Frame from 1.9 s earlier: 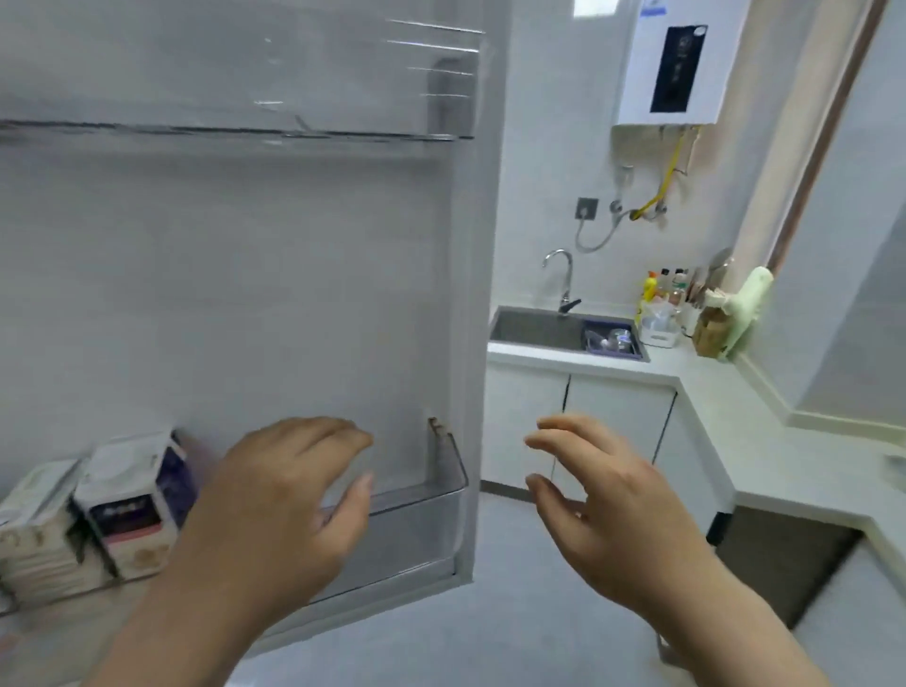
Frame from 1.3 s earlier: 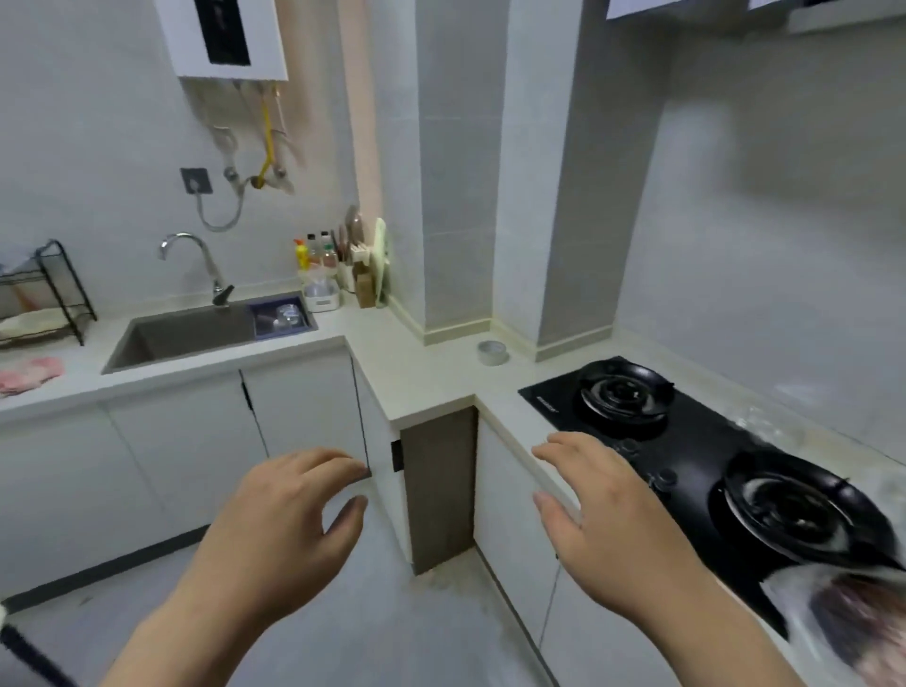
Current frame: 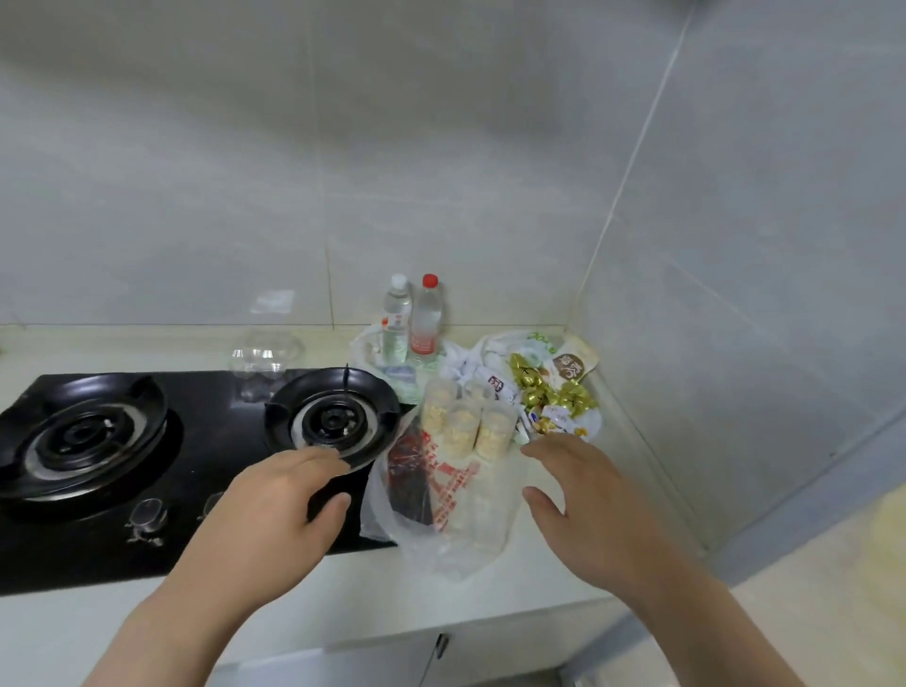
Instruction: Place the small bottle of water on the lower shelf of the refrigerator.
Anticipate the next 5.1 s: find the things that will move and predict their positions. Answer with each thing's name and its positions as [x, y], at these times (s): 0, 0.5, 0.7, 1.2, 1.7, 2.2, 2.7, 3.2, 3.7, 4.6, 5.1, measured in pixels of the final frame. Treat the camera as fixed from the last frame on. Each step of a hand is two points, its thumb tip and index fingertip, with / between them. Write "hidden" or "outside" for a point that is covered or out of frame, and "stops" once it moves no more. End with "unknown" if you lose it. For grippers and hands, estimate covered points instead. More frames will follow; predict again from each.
small water bottle with red cap: [426, 317] [426, 317] [426, 317] [426, 317] [426, 317] [429, 317] [479, 291] [544, 327] [683, 426] hidden hidden
small water bottle with white cap: [396, 320] [396, 320] [396, 320] [396, 320] [396, 320] [395, 319] [408, 303] [466, 331] [570, 387] hidden hidden
left hand: [342, 501]/[347, 479] [434, 443]/[431, 441] [446, 427]/[444, 417] [434, 373]/[434, 360] [408, 315]/[381, 292] [411, 319]/[396, 296] [418, 282]/[407, 274] [474, 270]/[473, 281] [598, 329]/[594, 334] unknown
right hand: [526, 481]/[516, 438] [552, 422]/[543, 400] [552, 403]/[541, 384] [506, 346]/[495, 327] [443, 303]/[447, 291] [422, 315]/[428, 292] [472, 258]/[480, 245] [541, 263]/[540, 267] [689, 361]/[694, 355] unknown

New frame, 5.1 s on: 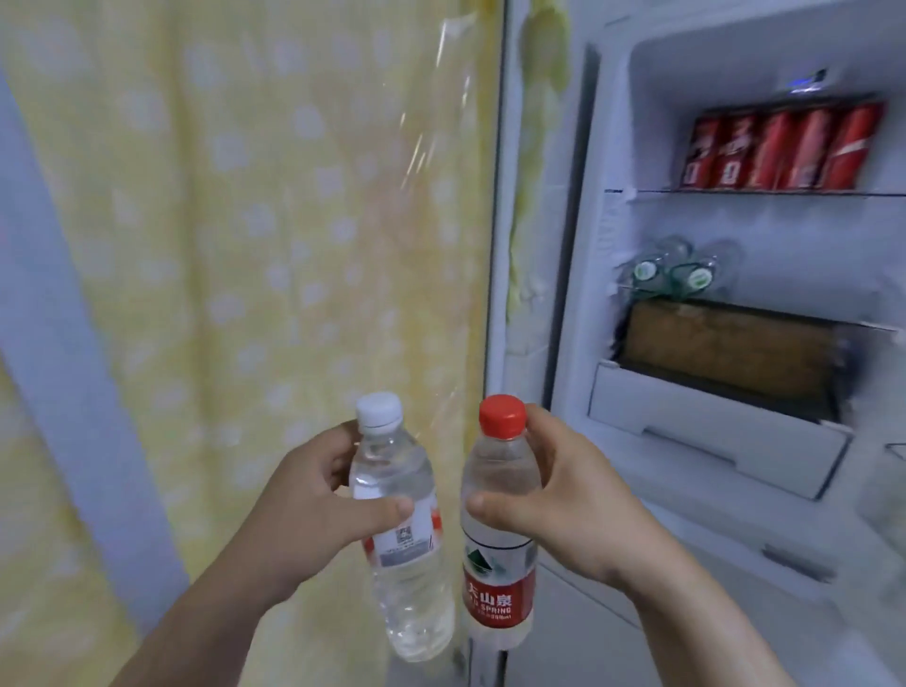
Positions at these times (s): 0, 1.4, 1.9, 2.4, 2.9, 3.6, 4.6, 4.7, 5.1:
small water bottle with red cap: [500, 527] [733, 338] [763, 230] [767, 257] [752, 283] [765, 277] [767, 269] stops
small water bottle with white cap: [401, 530] [668, 330] [694, 255] [693, 265] [682, 272] [689, 270] [695, 259] [704, 249] [766, 232]
left hand: [406, 515]/[405, 444] [678, 308]/[681, 286] [705, 231]/[706, 209] [698, 237]/[701, 219] [693, 233]/[695, 232] [701, 243]/[701, 234] [712, 236]/[712, 224] [716, 224]/[719, 213] [778, 247]/[776, 200]
right hand: [472, 504]/[478, 434] [727, 322]/[744, 291] [746, 235]/[770, 189] [743, 267]/[761, 238] [745, 267]/[761, 258] [753, 261]/[766, 251] [780, 248]/[804, 249] [791, 246]/[794, 249] [821, 211]/[784, 239]

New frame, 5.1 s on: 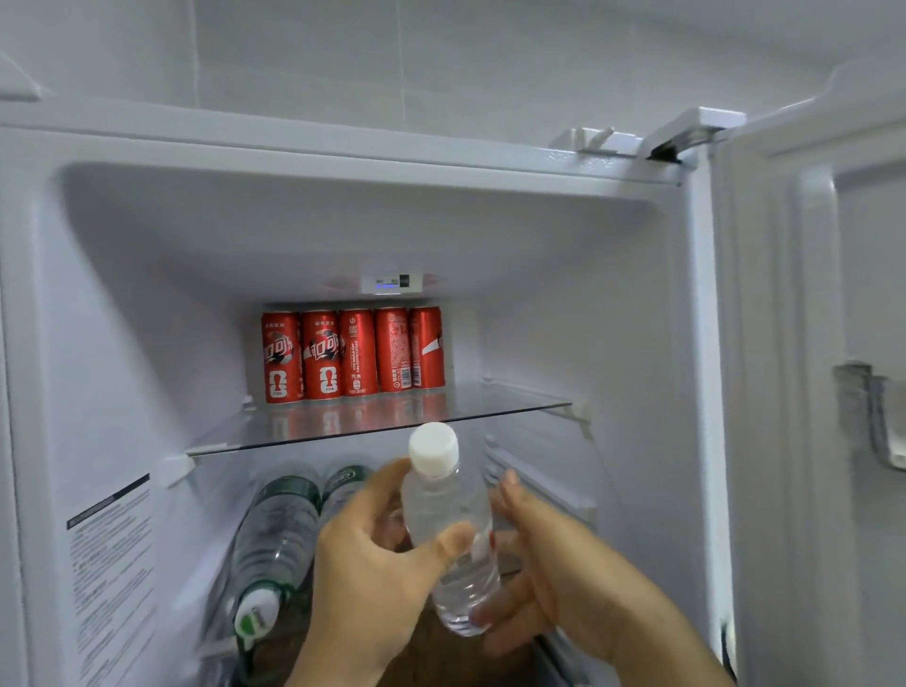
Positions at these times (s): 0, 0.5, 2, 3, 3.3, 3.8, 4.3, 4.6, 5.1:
small water bottle with white cap: [452, 527] [525, 573] [456, 519] [439, 495] [444, 490] [458, 509] [458, 509] [458, 509] hidden
left hand: [481, 552]/[449, 474] [506, 604]/[522, 514] [380, 521]/[371, 484] [373, 517]/[368, 479] [378, 502]/[363, 467] [344, 522]/[356, 508] [353, 682]/[349, 615] outside unknown
right hand: [493, 466]/[453, 504] [498, 538]/[489, 494] [452, 491]/[452, 473] [437, 475]/[429, 469] [450, 460]/[447, 453] [444, 472]/[438, 464] [479, 639]/[454, 608] outside unknown

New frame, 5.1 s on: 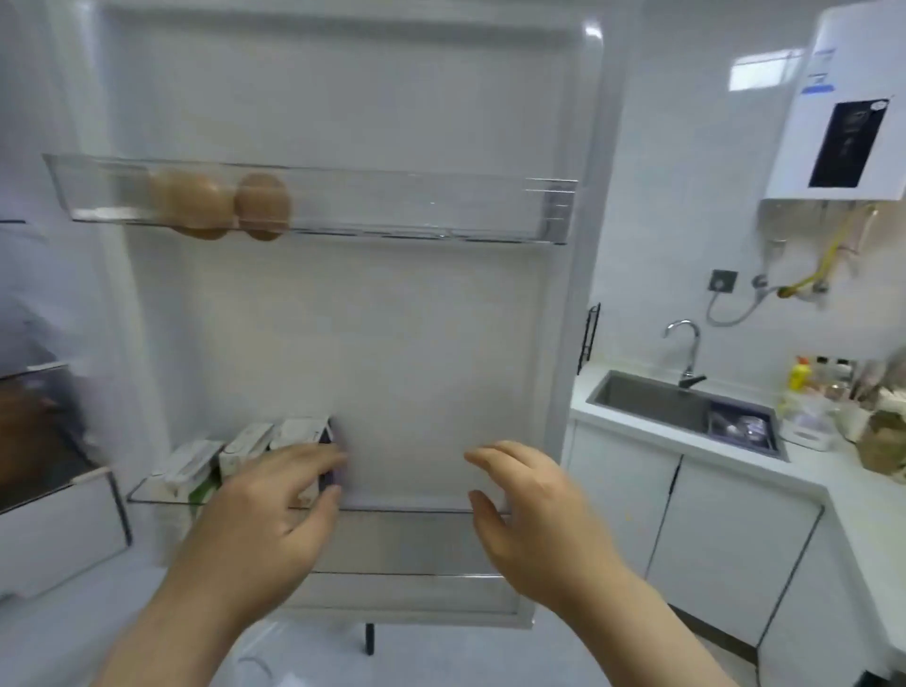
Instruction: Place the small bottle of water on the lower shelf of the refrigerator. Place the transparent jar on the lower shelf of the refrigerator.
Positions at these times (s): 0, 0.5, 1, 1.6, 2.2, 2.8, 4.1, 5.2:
left hand: [337, 494]/[347, 470] [897, 635]/[866, 606] outside unknown
right hand: [475, 501]/[463, 463] outside unknown

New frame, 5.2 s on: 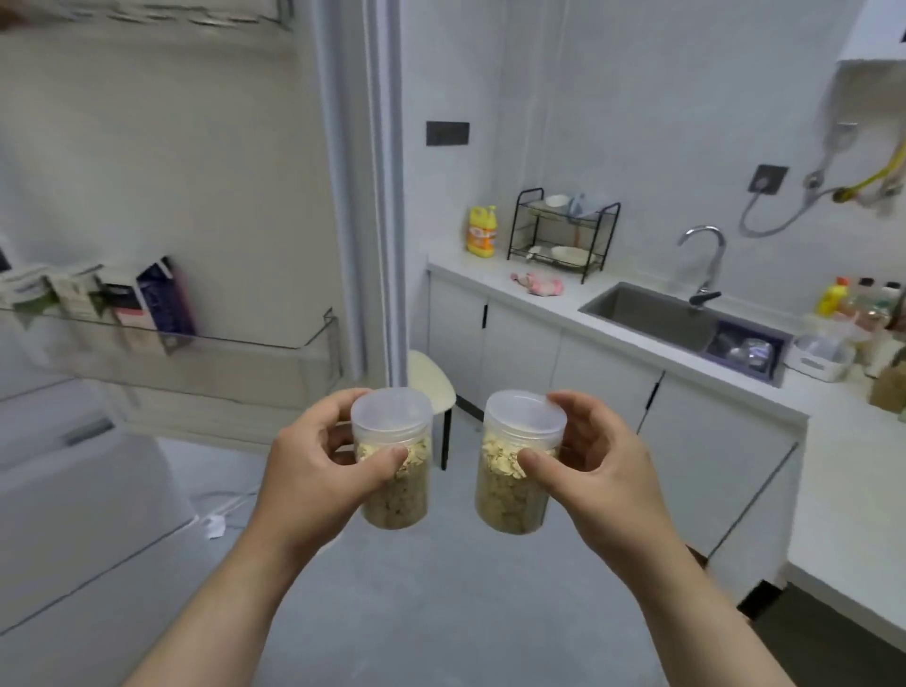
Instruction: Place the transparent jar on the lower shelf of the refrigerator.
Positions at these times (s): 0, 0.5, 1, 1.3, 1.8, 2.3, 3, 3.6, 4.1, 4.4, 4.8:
transparent jar of oats: [394, 459] [306, 413] outside outside outside outside outside outside outside outside outside
transparent jar of oats: [518, 462] [416, 383] [209, 443] [25, 482] outside outside outside outside outside outside outside
left hand: [402, 461]/[388, 401] [315, 409]/[278, 367] outside outside outside outside outside outside outside outside outside
right hand: [517, 461]/[543, 400] [416, 382]/[418, 328] [208, 444]/[199, 375] [19, 482]/[20, 397] outside outside outside outside outside outside outside

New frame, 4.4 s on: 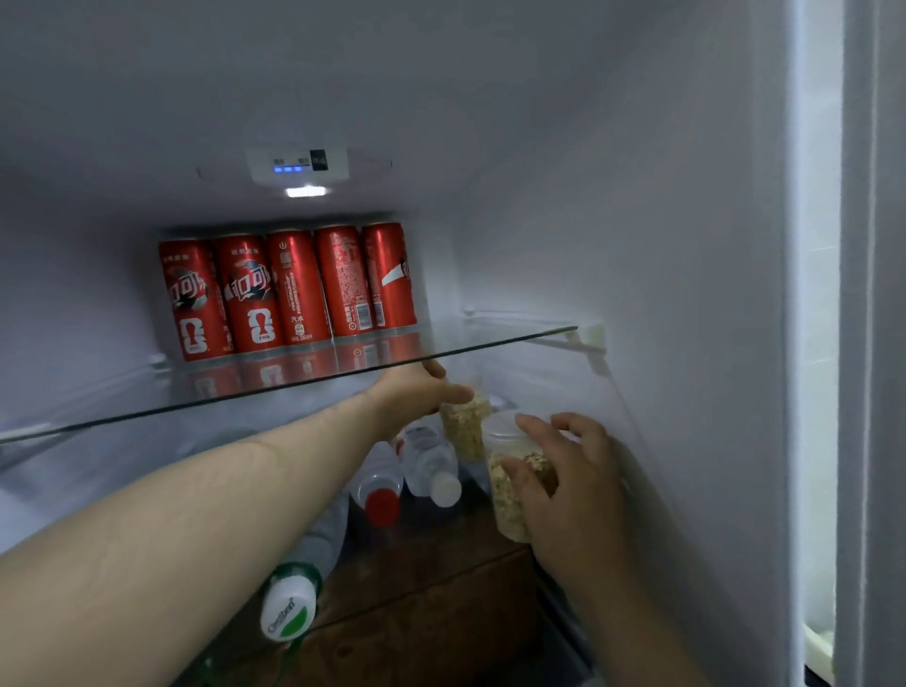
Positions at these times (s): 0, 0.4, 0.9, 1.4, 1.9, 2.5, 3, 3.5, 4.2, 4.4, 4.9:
transparent jar of oats: [517, 475] [511, 465] [489, 448] [477, 436] [466, 424] [457, 419] [466, 424] stops
left hand: [473, 398]/[447, 384] [468, 410]/[463, 383] [439, 440]/[433, 399] [431, 460]/[432, 419] [431, 461]/[432, 420] [431, 462]/[431, 421] [416, 457]/[406, 421] [436, 515]/[438, 481] unknown
right hand: [509, 451]/[518, 408] [505, 445]/[496, 402] [493, 441]/[481, 401] [481, 432]/[468, 393] [474, 422]/[460, 385] [464, 424]/[451, 372] [477, 438]/[467, 411] [551, 535]/[527, 492] unknown

